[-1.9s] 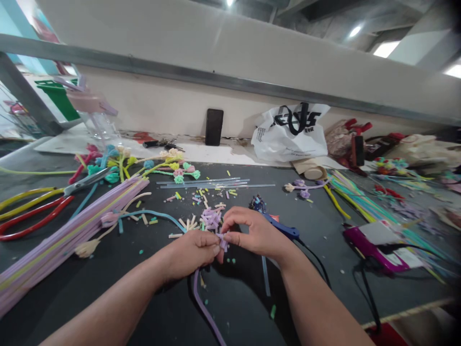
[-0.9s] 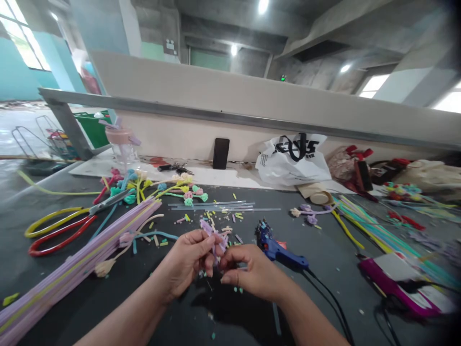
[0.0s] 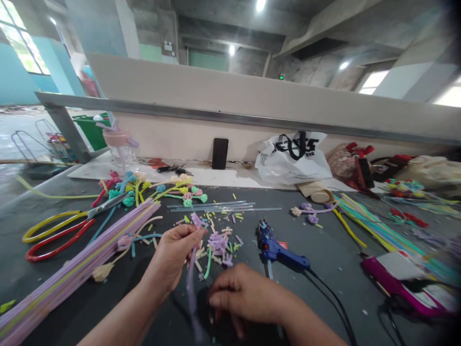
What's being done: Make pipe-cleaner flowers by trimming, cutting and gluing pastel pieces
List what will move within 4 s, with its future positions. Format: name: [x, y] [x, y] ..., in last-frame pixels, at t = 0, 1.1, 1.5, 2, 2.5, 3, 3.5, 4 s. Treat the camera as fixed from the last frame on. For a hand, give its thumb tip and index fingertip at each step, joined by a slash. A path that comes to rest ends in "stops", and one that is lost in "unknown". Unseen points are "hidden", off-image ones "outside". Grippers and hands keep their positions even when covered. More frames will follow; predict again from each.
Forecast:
lilac pipe-cleaner flower with long stem: [197, 224] [221, 252] [222, 250] [225, 253] [224, 255] [220, 247] stops
left hand: [207, 230]/[199, 242] [226, 260]/[220, 271] [226, 255]/[218, 263] [228, 260]/[219, 269] [228, 261]/[220, 270] [224, 255]/[216, 261] [223, 250]/[218, 259] [223, 250]/[218, 263]
right hand: [213, 299]/[219, 310] [224, 249]/[226, 259] [222, 250]/[222, 256] [229, 247]/[226, 245] [227, 248]/[228, 250] [244, 230]/[240, 227] [209, 280]/[216, 294] [210, 278]/[219, 292]

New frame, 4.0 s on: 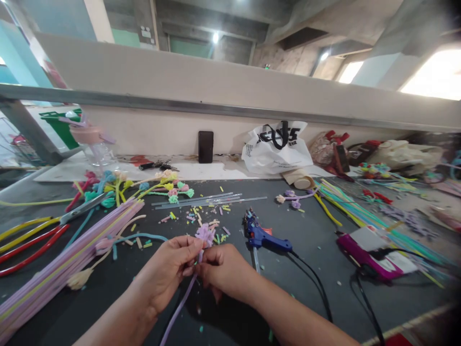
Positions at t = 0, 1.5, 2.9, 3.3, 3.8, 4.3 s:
blue hot glue gun: [259, 235] [258, 233] [234, 264] [233, 264] [231, 264] [234, 263]
left hand: [206, 241]/[202, 254] [205, 241]/[193, 250] [197, 233]/[189, 244] [198, 234]/[190, 244] [197, 235]/[191, 244] [201, 241]/[192, 248]
right hand: [196, 270]/[205, 282] [274, 244]/[263, 231] [233, 270]/[242, 275] [233, 272]/[240, 275] [232, 273]/[239, 276] [233, 266]/[240, 271]

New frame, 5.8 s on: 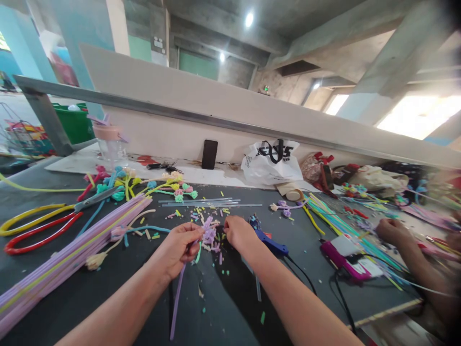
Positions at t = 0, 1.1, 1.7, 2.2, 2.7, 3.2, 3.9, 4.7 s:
left hand: [206, 230]/[197, 237] [211, 236]/[207, 241] stops

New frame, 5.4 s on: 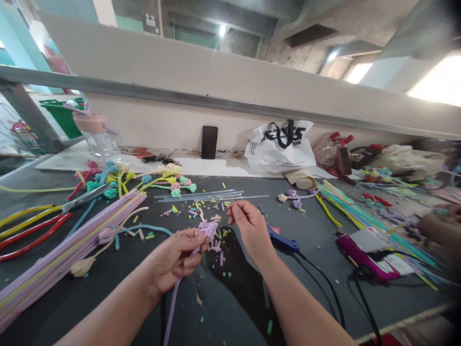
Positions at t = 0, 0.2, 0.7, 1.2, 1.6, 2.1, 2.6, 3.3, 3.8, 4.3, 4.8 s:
lilac pipe-cleaner flower with long stem: [210, 231] [210, 231] [199, 224] [203, 228] [207, 233] [206, 231] [208, 231] [207, 232] [207, 233] [207, 233] [202, 229]
blue hot glue gun: [278, 239] [278, 239] [278, 239] [278, 239] [262, 229] [282, 226] [246, 283] [245, 277] [244, 277] [264, 235] [267, 232]
left hand: [204, 240]/[200, 243] [204, 239]/[200, 242] [196, 231]/[192, 233] [200, 232]/[194, 238] [207, 239]/[199, 243] [209, 237]/[199, 243] [208, 239]/[201, 246] [210, 241]/[204, 247] [210, 241]/[205, 248] [209, 239]/[202, 245] [202, 232]/[196, 236]
right hand: [234, 206]/[230, 211] [241, 205]/[240, 214] [218, 230]/[210, 231] [241, 205]/[234, 199] [279, 247]/[266, 224] [275, 238]/[271, 232] [240, 283]/[238, 281] [241, 280]/[247, 287] [242, 282]/[247, 288] [272, 244]/[270, 239] [237, 245]/[232, 239]

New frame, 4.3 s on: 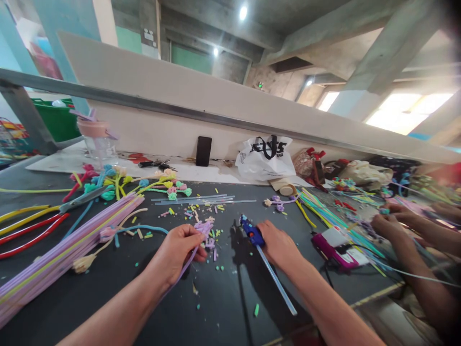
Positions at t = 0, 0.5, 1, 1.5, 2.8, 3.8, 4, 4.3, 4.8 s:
lilac pipe-cleaner flower with long stem: [205, 229] [200, 225] [198, 221] [203, 225] [206, 227] [205, 228] [206, 228] [207, 228] [202, 227]
left hand: [207, 233]/[200, 239] [200, 227]/[195, 232] [200, 224]/[194, 229] [205, 226]/[197, 231] [207, 233]/[203, 238] [207, 235]/[203, 240] [208, 237]/[202, 241] [207, 238]/[203, 240] [202, 231]/[197, 236]
right hand: [259, 240]/[257, 236] [230, 240]/[226, 235] [209, 235]/[202, 239] [211, 231]/[211, 236] [213, 224]/[215, 229] [213, 226]/[215, 230] [214, 225]/[216, 231] [215, 224]/[215, 230] [221, 219]/[219, 223]

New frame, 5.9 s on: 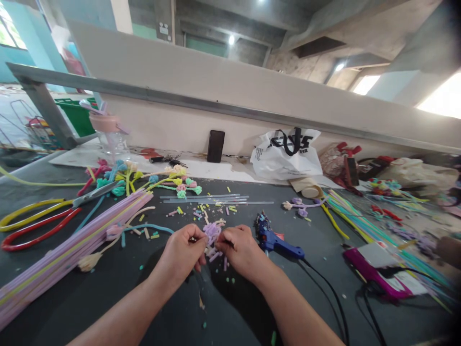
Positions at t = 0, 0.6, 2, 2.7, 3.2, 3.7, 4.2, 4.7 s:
blue hot glue gun: [271, 240] [268, 237] [238, 283] [240, 279] [240, 279] [241, 277] [261, 260] [264, 231]
right hand: [219, 243]/[221, 251] [275, 240]/[261, 220] [241, 284]/[239, 278] [244, 278]/[243, 283] [245, 278]/[241, 279] [246, 275]/[242, 277] [263, 268]/[260, 263] [260, 236]/[251, 232]

